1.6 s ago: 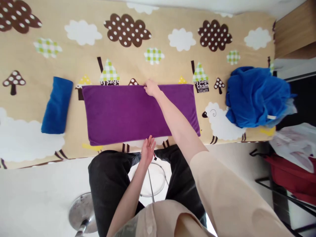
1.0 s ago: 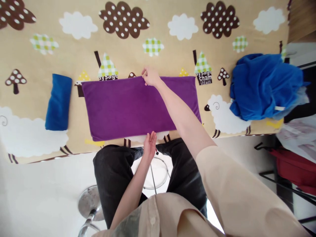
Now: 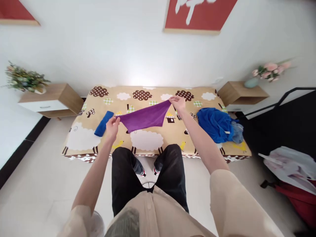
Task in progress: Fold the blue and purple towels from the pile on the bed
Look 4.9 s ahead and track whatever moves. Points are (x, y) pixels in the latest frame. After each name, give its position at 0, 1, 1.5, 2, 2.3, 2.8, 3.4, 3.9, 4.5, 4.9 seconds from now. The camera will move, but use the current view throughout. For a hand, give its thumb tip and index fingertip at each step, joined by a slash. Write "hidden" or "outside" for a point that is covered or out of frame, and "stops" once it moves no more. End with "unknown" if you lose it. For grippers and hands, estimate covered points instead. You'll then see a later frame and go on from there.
purple towel: (146, 117) (148, 125) (150, 141) (151, 122) (151, 107) (151, 127) (150, 131) stops
left hand: (121, 117)/(120, 119) (102, 95)/(98, 97) (116, 124)/(111, 122) (129, 110)/(126, 111) (125, 105)/(124, 104) (135, 143)/(133, 143) (132, 147)/(131, 147) (132, 131)/(132, 131) (136, 121)/(137, 121) (142, 121)/(141, 118)
right hand: (167, 98)/(171, 99) (196, 111)/(202, 109) (193, 134)/(197, 129) (177, 113)/(181, 111) (179, 110)/(182, 109) (165, 142)/(167, 141) (171, 149)/(171, 147) (165, 140)/(169, 144) stops

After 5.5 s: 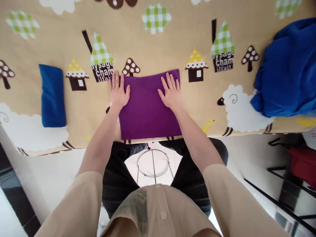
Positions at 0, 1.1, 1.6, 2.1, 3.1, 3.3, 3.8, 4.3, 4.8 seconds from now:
purple towel: (150, 107) (147, 113) (148, 111) (147, 116) (147, 118) (147, 118) (147, 114) (146, 119) (147, 117)
left hand: (130, 86)/(124, 73) (123, 140)/(123, 138) unknown
right hand: (158, 89)/(161, 77) (176, 133)/(177, 131) (176, 130)/(180, 129) (177, 135)/(175, 132) (176, 134)/(175, 134) (178, 133)/(176, 134) (175, 135)/(177, 133) (177, 134)/(177, 133) (175, 138)/(173, 134)

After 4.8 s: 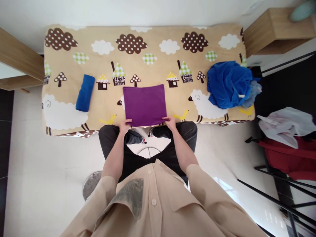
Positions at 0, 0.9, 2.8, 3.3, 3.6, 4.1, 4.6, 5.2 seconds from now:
left hand: (130, 125)/(132, 121) (128, 117)/(127, 116) (128, 117)/(127, 121) (126, 121)/(126, 120) (128, 124)/(128, 123) (127, 128)/(128, 121) (128, 128)/(132, 120) (127, 120)/(127, 118)
right hand: (165, 121)/(162, 118) (164, 114)/(165, 114) (164, 114)/(166, 116) unknown

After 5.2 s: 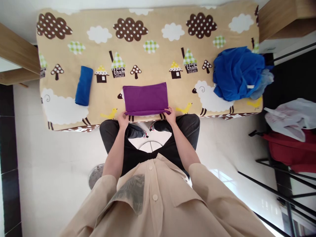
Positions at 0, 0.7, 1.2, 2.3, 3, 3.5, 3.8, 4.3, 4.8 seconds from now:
left hand: (128, 115)/(127, 112) (128, 110)/(128, 110) (125, 113)/(126, 113) (127, 113)/(124, 114) (132, 119)/(129, 113) (127, 118)/(128, 113) (125, 115)/(127, 111) (127, 115)/(128, 111) (125, 110)/(125, 112)
right hand: (164, 112)/(166, 106) (166, 108)/(168, 107) (168, 110)/(169, 110) (168, 110)/(171, 109) (165, 112)/(166, 109) (167, 116)/(165, 110) (167, 113)/(165, 109) (166, 111)/(166, 108) (168, 107)/(168, 108)

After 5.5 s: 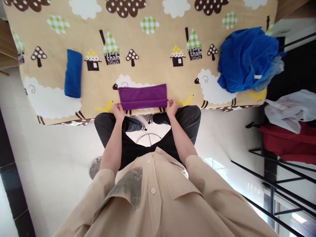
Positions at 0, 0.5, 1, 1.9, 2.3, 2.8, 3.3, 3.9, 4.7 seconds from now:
purple towel: (143, 97) (144, 97) (144, 96) (143, 96) (144, 96) (144, 96) (141, 99) (137, 96) (54, 80)
left hand: (120, 105)/(120, 104) (135, 117)/(137, 105) (132, 111)/(134, 100) (123, 101)/(123, 98) (121, 94)/(121, 93) (124, 103)/(126, 99) (134, 100)/(134, 102) (120, 85)/(120, 85) (43, 75)/(31, 66)
right hand: (170, 101)/(169, 101) (151, 114)/(148, 105) (155, 107)/(151, 98) (165, 95)/(164, 93) (165, 93)/(166, 93) (153, 106)/(149, 99) (158, 99)/(154, 93) (152, 102)/(150, 99) (77, 101)/(76, 95)

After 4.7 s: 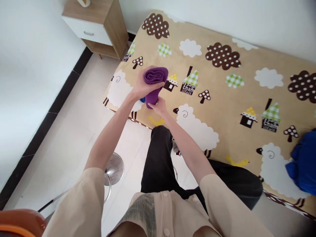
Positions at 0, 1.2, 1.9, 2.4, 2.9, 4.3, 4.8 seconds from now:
blue towel: (306, 161) (306, 161) (306, 161) (306, 161) (306, 161) outside outside
left hand: (165, 85)/(159, 74) (162, 82)/(156, 73) (161, 83)/(155, 72) (162, 129)/(158, 120) (168, 138)/(163, 126) unknown
right hand: (148, 104)/(150, 99) (149, 103)/(150, 98) (147, 103)/(150, 96) (196, 129)/(198, 126) (241, 176)/(238, 171) outside (295, 183)/(286, 180)

